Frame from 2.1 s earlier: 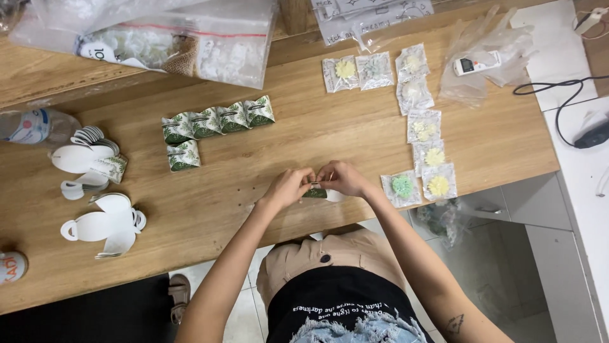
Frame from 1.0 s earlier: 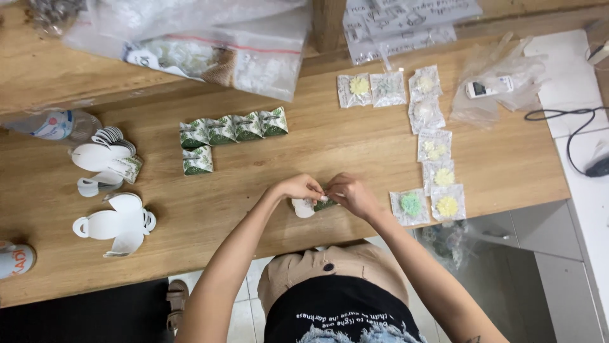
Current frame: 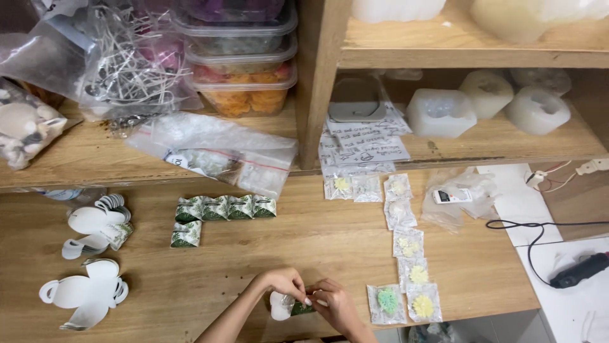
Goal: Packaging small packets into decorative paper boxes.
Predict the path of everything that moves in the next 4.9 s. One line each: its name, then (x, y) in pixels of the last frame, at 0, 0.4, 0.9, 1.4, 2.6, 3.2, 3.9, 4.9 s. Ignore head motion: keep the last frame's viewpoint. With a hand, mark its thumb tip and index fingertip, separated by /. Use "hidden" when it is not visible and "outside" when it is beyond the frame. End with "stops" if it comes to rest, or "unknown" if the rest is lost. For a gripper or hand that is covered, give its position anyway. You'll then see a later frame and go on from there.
green leaf-patterned paper box: (298, 306) (316, 330) (324, 341) (318, 277) (291, 268) (291, 269) stops
left hand: (306, 307)/(301, 303) (318, 321)/(311, 320) (318, 328)/(311, 327) (277, 265)/(267, 261) (277, 269)/(270, 256) (288, 282)/(280, 253) (288, 277)/(282, 261) (294, 269)/(289, 265)
right hand: (312, 305)/(312, 301) (326, 322)/(325, 313) (330, 332)/(325, 328) (330, 276)/(329, 269) (299, 268)/(302, 267) (299, 271)/(298, 266) (298, 272)/(299, 269) (301, 264)/(305, 265)

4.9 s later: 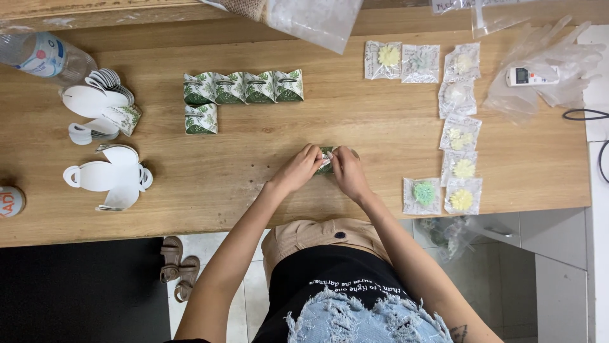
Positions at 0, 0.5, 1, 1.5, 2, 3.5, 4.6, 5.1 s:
left hand: (323, 161)/(317, 157) (325, 160)/(319, 153) (315, 159)/(330, 149) (302, 151)/(314, 141) (312, 184)/(313, 179) (331, 174)/(323, 149) (331, 170)/(331, 155) (320, 169)/(331, 166)
right hand: (332, 156)/(336, 158) (333, 154)/(336, 154) (334, 150)/(338, 152) (353, 158)/(339, 132) (328, 180)/(324, 156) (340, 161)/(343, 159) (341, 162)/(341, 166) (341, 165)/(341, 166)

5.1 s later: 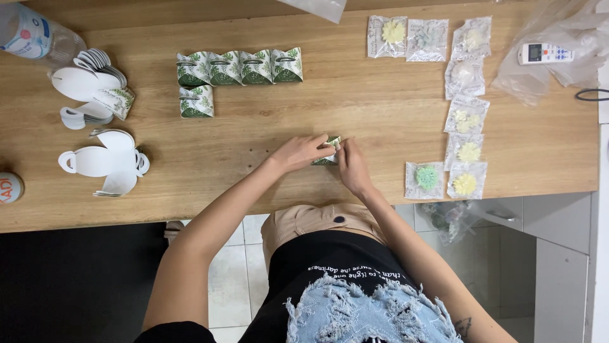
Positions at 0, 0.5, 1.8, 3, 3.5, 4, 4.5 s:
green leaf-patterned paper box: (329, 151) (329, 151) (243, 118) (230, 97) stops
left hand: (319, 151)/(331, 149) (324, 152)/(323, 145) (235, 116)/(242, 124) (225, 93)/(231, 106) (123, 161)/(104, 179) (116, 183)/(70, 189) (129, 186)/(100, 181)
right hand: (341, 148)/(341, 150) (339, 149)/(341, 154) (323, 150)/(325, 153) (331, 153)/(332, 156) (344, 161)/(342, 165) (344, 155)/(343, 162) (347, 160)/(346, 166)

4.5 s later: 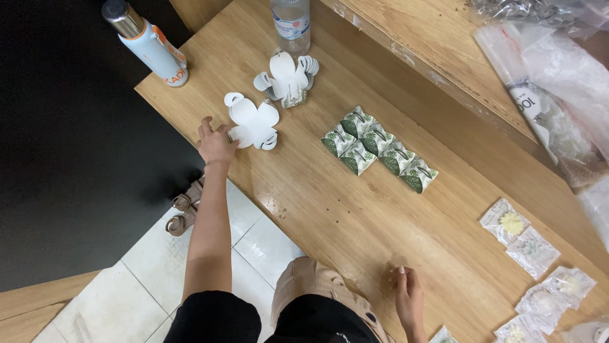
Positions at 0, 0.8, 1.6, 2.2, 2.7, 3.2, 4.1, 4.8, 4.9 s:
green leaf-patterned paper box: (256, 125) (256, 126) (278, 114) (409, 243) (422, 251) (421, 259) (421, 259) (421, 259) (416, 262)
clear packet with green flower: (442, 336) (442, 336) (442, 336) (442, 336) (454, 332) (453, 332) (404, 259) (413, 262) (415, 262)
left hand: (239, 145)/(228, 126) (253, 153)/(245, 130) (276, 115)/(271, 106) (392, 277)/(401, 274) (393, 279)/(404, 266) (403, 288)/(417, 266) (395, 257)/(399, 255) (384, 239)/(379, 229) (387, 244)/(383, 225)
right hand: (401, 269)/(394, 272) (398, 253)/(390, 257) (365, 224)/(356, 227) (421, 275)/(430, 267) outside/(468, 323) (451, 342)/(468, 329) (428, 272)/(417, 266) (421, 269)/(436, 265) (421, 269)/(445, 260)

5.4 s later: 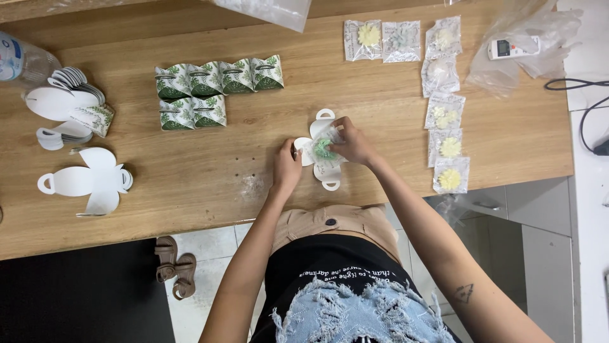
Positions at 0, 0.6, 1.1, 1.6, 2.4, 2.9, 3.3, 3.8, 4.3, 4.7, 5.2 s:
green leaf-patterned paper box: (326, 151) (323, 148) (326, 149) (327, 147) (324, 134) (313, 129) (315, 125) (311, 123) (311, 126) (310, 127) (308, 136)
clear packet with green flower: (324, 149) (320, 149) (324, 150) (326, 146) (323, 135) (311, 130) hidden hidden hidden hidden hidden
left hand: (301, 149)/(298, 142) (303, 149)/(296, 137) (305, 152)/(300, 139) (307, 157)/(296, 146) (301, 130)/(295, 127) (297, 128)/(290, 120) (315, 141)/(304, 104) (315, 137)/(312, 105) (316, 139)/(312, 113) (317, 141)/(311, 112) (297, 137)/(284, 114)
right hand: (329, 149)/(336, 125) (324, 150)/(317, 119) (338, 134)/(332, 122) (341, 124)/(339, 117) (342, 144)/(346, 142) (329, 134)/(334, 127) (328, 136)/(331, 115) (326, 140)/(316, 121) (316, 132)/(318, 125) (317, 133)/(319, 128) (318, 136)/(318, 131)

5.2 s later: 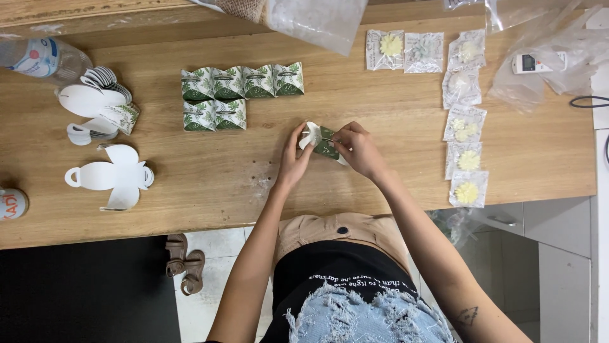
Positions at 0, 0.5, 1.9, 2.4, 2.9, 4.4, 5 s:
green leaf-patterned paper box: (324, 144) (324, 142) (331, 142) (333, 139) (334, 151) stops
left hand: (312, 144)/(301, 121) (309, 152)/(319, 123) (329, 140)/(327, 131) (322, 137)/(338, 134) (319, 137)/(341, 132) (336, 166)/(320, 135) (328, 159)/(323, 133)
right hand: (334, 144)/(334, 139) (331, 144)/(333, 139) (340, 137)/(347, 132) (344, 139)/(348, 136) (359, 142)/(339, 113) (342, 165)/(354, 130) (350, 154)/(347, 146)

